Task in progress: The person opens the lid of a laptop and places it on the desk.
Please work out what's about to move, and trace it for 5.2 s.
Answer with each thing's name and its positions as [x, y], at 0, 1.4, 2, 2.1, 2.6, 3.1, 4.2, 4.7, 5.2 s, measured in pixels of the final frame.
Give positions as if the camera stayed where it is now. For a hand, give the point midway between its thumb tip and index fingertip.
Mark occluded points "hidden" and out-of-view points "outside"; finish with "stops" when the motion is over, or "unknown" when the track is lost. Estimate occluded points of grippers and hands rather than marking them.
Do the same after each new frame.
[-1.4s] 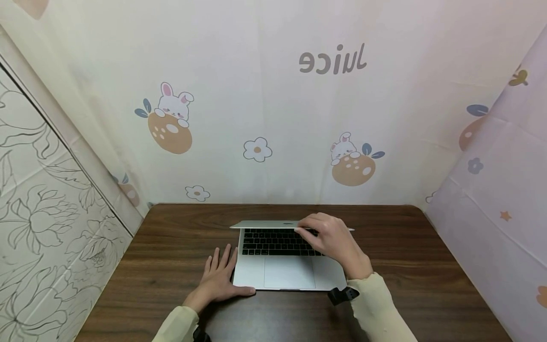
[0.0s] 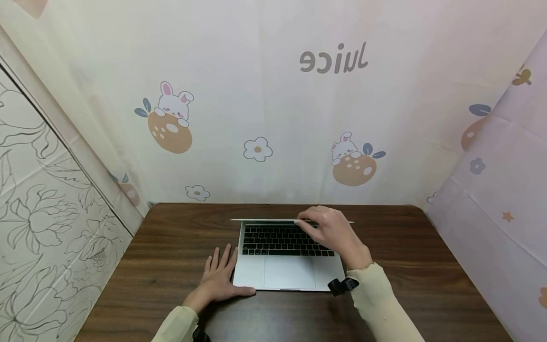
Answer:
right hand: [305, 222] [304, 215] [304, 212] [304, 212] [304, 209] [304, 208] [303, 204] [303, 201] [302, 198]

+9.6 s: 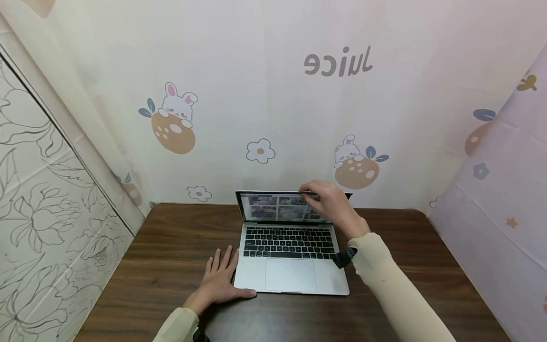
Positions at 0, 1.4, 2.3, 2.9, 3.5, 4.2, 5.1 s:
right hand: [309, 195] [307, 187] [307, 184] [307, 181] [306, 179] stops

